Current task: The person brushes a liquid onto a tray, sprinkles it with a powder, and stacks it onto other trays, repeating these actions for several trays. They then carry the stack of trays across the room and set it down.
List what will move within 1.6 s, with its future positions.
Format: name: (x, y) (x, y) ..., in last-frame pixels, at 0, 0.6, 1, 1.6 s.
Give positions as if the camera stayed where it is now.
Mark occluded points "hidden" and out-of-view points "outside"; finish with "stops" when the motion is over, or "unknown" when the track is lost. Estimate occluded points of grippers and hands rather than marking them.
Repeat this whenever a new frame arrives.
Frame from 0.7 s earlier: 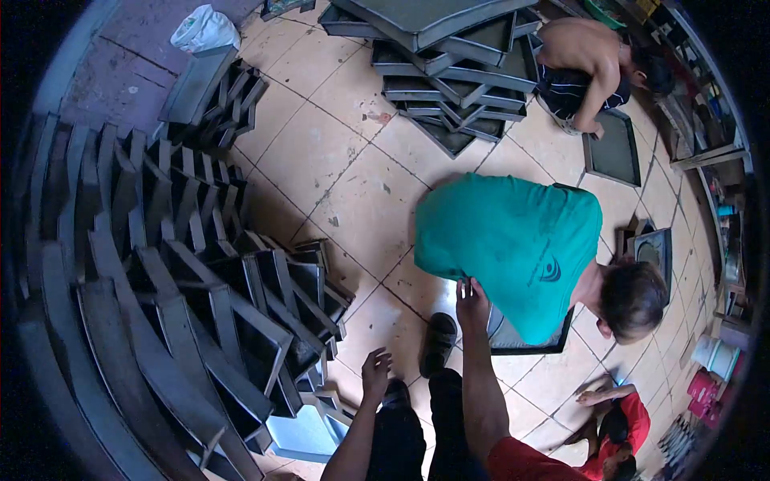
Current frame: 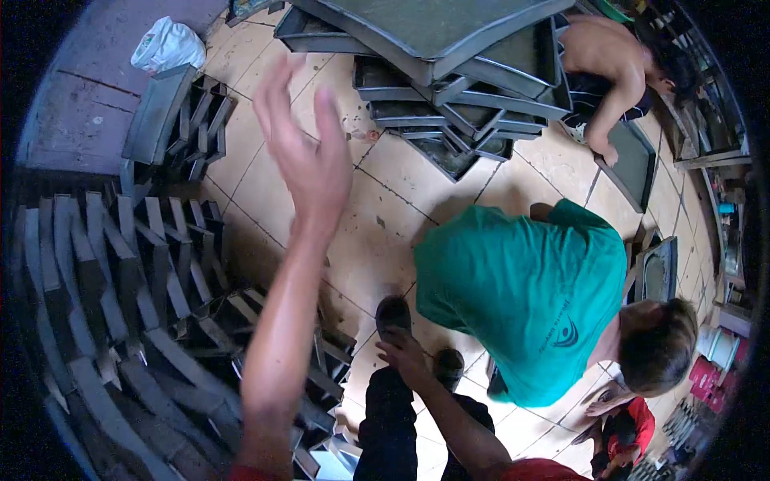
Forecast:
stack of dark metal trays: (439, 75) (439, 75) (455, 117) (442, 183)

